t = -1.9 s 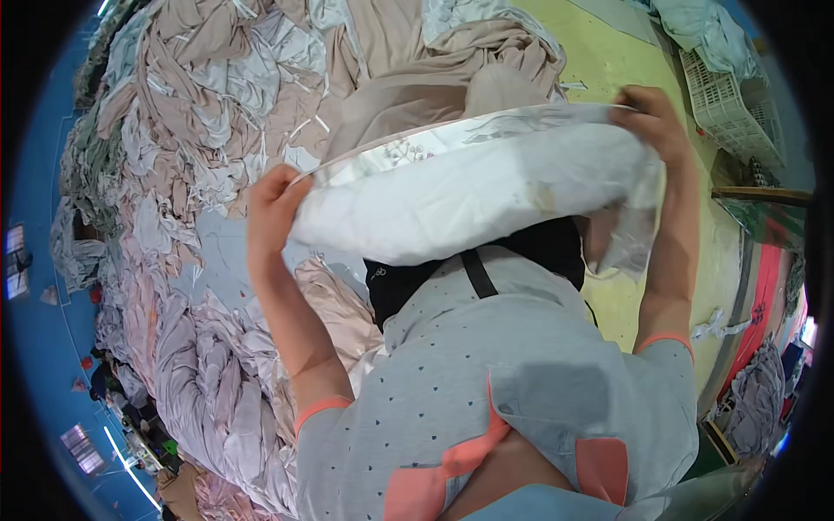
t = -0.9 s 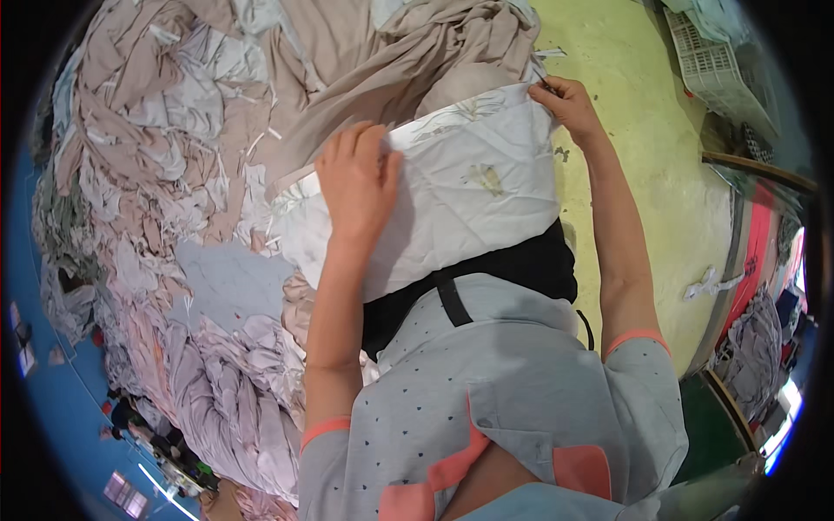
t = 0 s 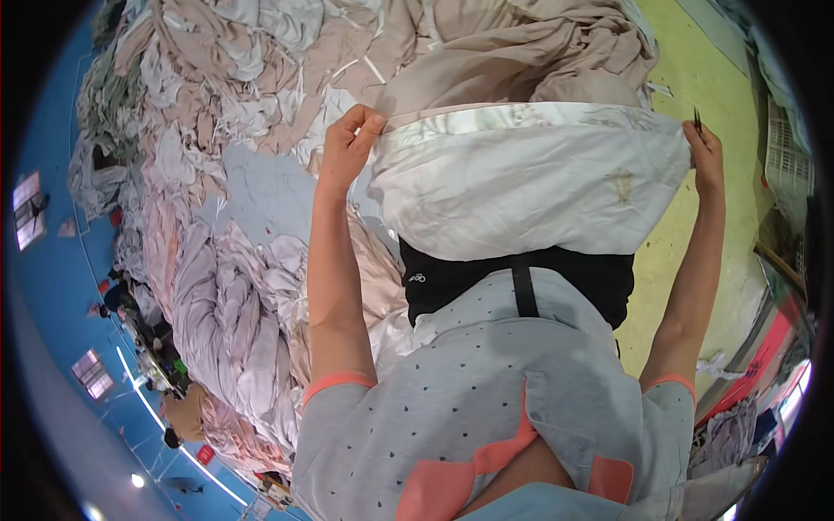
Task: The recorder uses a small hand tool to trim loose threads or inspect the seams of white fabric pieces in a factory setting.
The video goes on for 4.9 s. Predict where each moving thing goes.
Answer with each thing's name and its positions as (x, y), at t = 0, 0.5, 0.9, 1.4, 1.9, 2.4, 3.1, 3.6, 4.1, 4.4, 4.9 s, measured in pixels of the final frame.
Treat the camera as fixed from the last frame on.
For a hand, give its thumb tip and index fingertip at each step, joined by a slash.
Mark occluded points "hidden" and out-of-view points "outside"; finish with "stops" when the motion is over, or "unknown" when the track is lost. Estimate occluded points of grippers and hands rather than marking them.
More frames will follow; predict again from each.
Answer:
beige and white fabric cover: (521, 163) (486, 162) (490, 146) (514, 36) (501, 89) (521, 144) (503, 162) (501, 157) (497, 169) stops
black thread snips: (697, 122) (593, 98) (630, 101) hidden hidden (719, 207) (658, 207) (499, 204) (543, 214) (525, 251) (508, 234)
left hand: (379, 116)/(374, 130) (390, 156)/(386, 139) (384, 153)/(383, 147) (177, 125)/(169, 123) (197, 177)/(181, 162) (346, 205)/(345, 192) (481, 218)/(492, 217) (467, 208)/(487, 214) (489, 246)/(488, 240) (499, 234)/(497, 227) (489, 235)/(483, 242)
right hand: (684, 123)/(681, 127) (583, 103)/(575, 81) (605, 100)/(611, 98) unknown

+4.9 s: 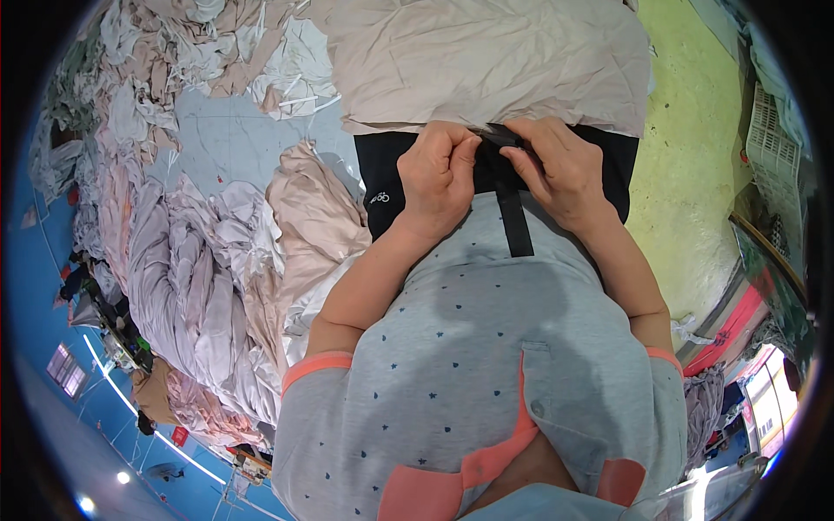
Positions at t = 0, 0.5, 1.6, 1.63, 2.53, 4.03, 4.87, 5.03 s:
beige and white fabric cover: (489, 68) (490, 68) (492, 60) (491, 60) (489, 69) (504, 64) (496, 53) (482, 52)
black thread snips: (498, 135) (493, 134) (515, 104) (514, 105) (508, 168) (671, 126) (644, 124) (664, 120)
left hand: (474, 139)/(467, 145) (477, 142)/(470, 149) (490, 113)/(497, 115) (490, 114)/(497, 116) (487, 138)/(492, 145) (506, 134)/(505, 130) (347, 124)/(344, 92) (332, 127)/(331, 107)
right hand: (513, 150)/(514, 125) (509, 147)/(509, 127) (508, 114)/(501, 94) (509, 115)/(501, 95) (510, 168)/(507, 150) (655, 125)/(670, 114) (636, 123)/(642, 99) (658, 121)/(659, 99)

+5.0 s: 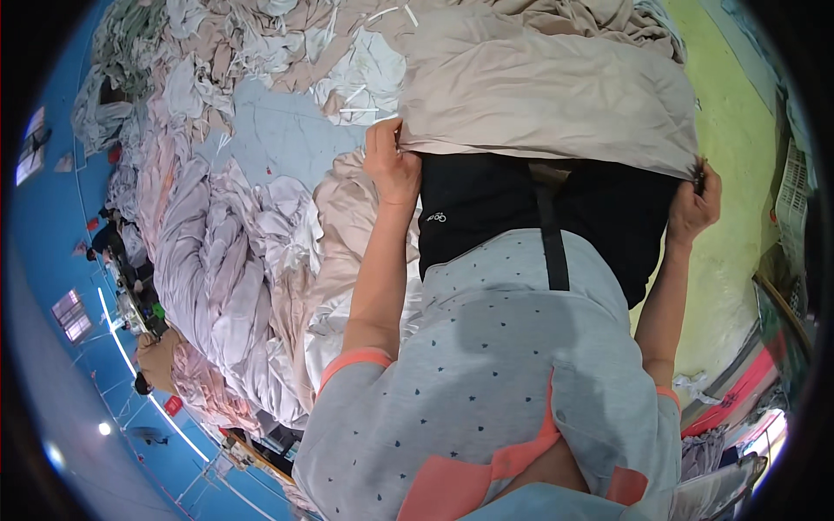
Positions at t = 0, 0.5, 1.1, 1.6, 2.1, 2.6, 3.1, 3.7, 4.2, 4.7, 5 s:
beige and white fabric cover: (545, 94) (544, 103) (554, 104) (560, 98) (561, 99) (557, 104) (558, 101) (556, 101) (556, 100) (562, 97) (564, 102)
black thread snips: (700, 176) (749, 173) (748, 174) (726, 173) (724, 175) (660, 166) (520, 163) (562, 146) (659, 146) (702, 155) (697, 159)
left hand: (397, 141)/(401, 123) (388, 160)/(383, 163) (381, 159)/(374, 156) (525, 169)/(510, 151) (512, 150)/(506, 152) (498, 164)/(487, 169) (508, 171)/(498, 173) (532, 189)/(525, 187) (541, 188)/(547, 169) (423, 146)/(436, 111) (415, 151)/(430, 114)
right hand: (694, 176)/(697, 156) (738, 163)/(738, 156) (736, 163)/(737, 156) (716, 171)/(716, 162) (712, 172)/(714, 164) (632, 182)/(639, 156) (534, 176)/(534, 154) (568, 159)/(570, 138) (634, 167)/(663, 129) (701, 148)/(705, 134) (697, 155)/(701, 141)

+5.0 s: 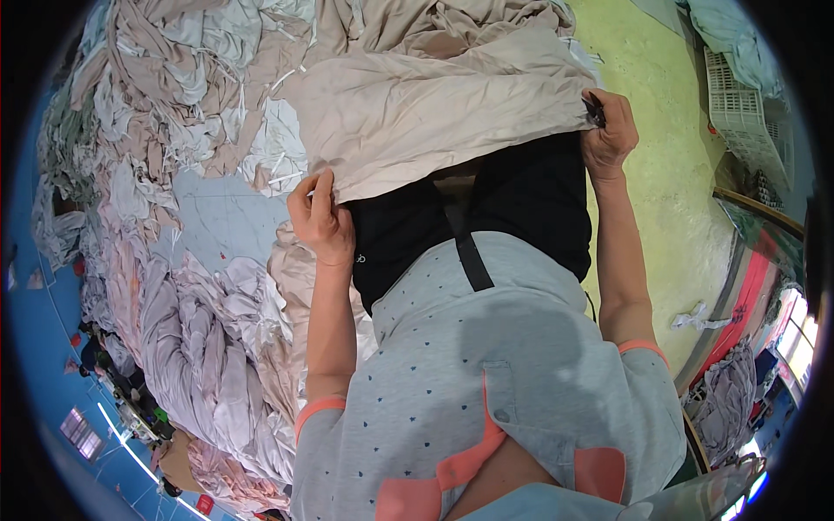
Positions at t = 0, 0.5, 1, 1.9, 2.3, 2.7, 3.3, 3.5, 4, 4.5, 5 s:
black thread snips: (594, 111) (596, 116) (594, 133) (515, 158) (537, 150) (548, 137) (536, 165) (524, 157) (504, 171) (500, 172) (529, 168)
left hand: (327, 207)/(327, 171) (364, 205)/(367, 174) (485, 148)/(487, 150) (494, 170)/(492, 162) (491, 168)/(488, 161) (492, 169)/(491, 168) (502, 165)/(501, 161) (488, 162)/(485, 164) (480, 164)/(477, 169) (481, 166)/(477, 170) (485, 190)/(480, 190)
right hand: (594, 106)/(591, 91) (595, 113)/(594, 99) (595, 141)/(595, 119) (512, 161)/(514, 150) (516, 149)/(516, 147) (526, 145)/(523, 146) (520, 165)/(521, 157) (522, 167)/(523, 147) (512, 183)/(511, 161) (511, 184)/(510, 165) (534, 179)/(538, 160)

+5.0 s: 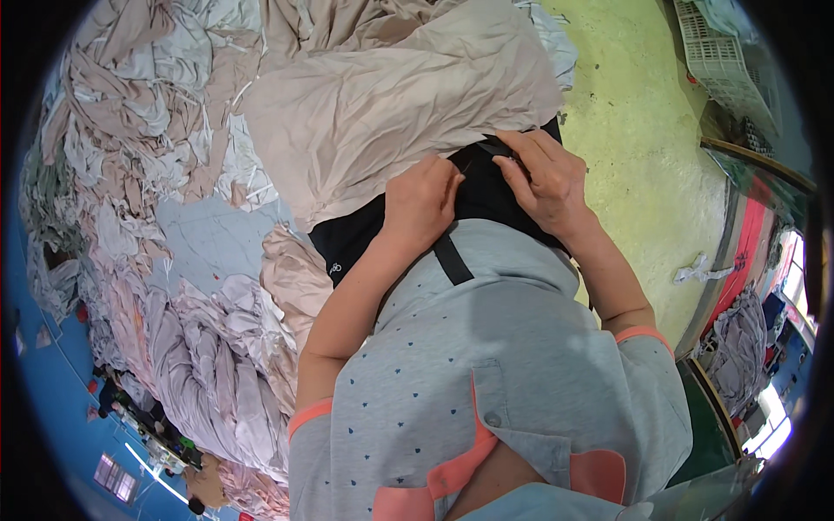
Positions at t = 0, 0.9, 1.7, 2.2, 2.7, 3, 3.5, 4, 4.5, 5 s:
beige and white fabric cover: (397, 104) (396, 100) (393, 65) (437, 45) (409, 111) (406, 105) (420, 91) (420, 94) (388, 99) (351, 111)
black thread snips: (496, 146) (525, 91) (657, 8) hidden (640, 29) (600, 17) (581, 18) (611, 29) (563, 2) (397, 47)
left hand: (454, 175)/(449, 176) (371, 181)/(354, 136) (268, 182)/(260, 173) (249, 202)/(243, 185) (227, 161)/(236, 181) (238, 135)/(242, 157) (241, 129)/(246, 152) (268, 118)/(266, 140) (269, 109)/(271, 125) (292, 135)/(283, 138)
right hand: (504, 157)/(505, 136) (535, 103)/(526, 73) (639, 16)/outside (718, 33)/(715, 11) (621, 35)/(625, 42) (579, 21)/(579, 28) (567, 23)/(567, 31) (594, 25)/(608, 37) (542, 4)/outside (381, 71)/(393, 53)

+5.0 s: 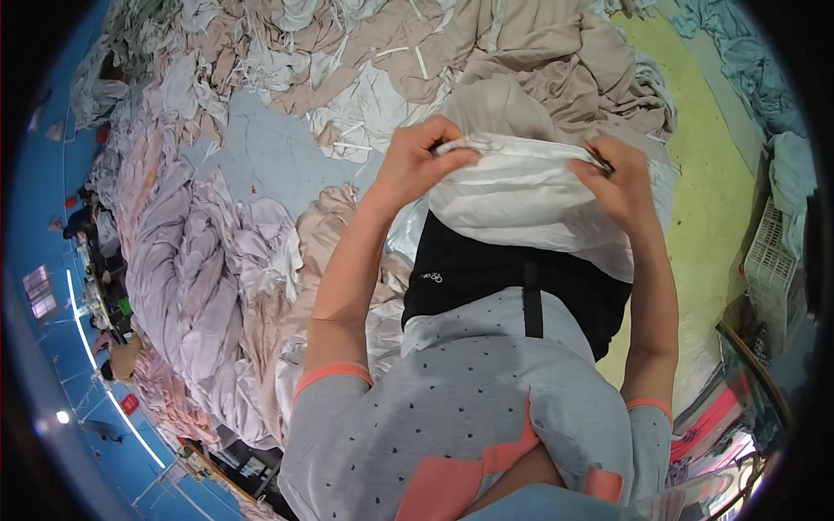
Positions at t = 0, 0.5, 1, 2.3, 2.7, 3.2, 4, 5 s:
beige and white fabric cover: (534, 176) (554, 191) (566, 226) (574, 179) (569, 179) (568, 178) stops
black thread snips: (599, 159) (712, 326) (744, 258) (689, 208) (686, 209) (681, 214) (607, 187) (577, 199)
left hand: (469, 153)/(458, 148) (388, 135)/(385, 129) (340, 188)/(341, 179) (590, 201)/(587, 181) (582, 187)/(578, 185) (578, 172)/(576, 178) (562, 190)/(563, 184) (556, 196)/(557, 191)
right hand: (577, 167)/(593, 159) (713, 286)/(714, 293) (719, 257)/(723, 263) (667, 204)/(670, 216) (665, 208)/(665, 215) (662, 209)/(663, 219) (599, 192)/(604, 179) (584, 211)/(588, 195)

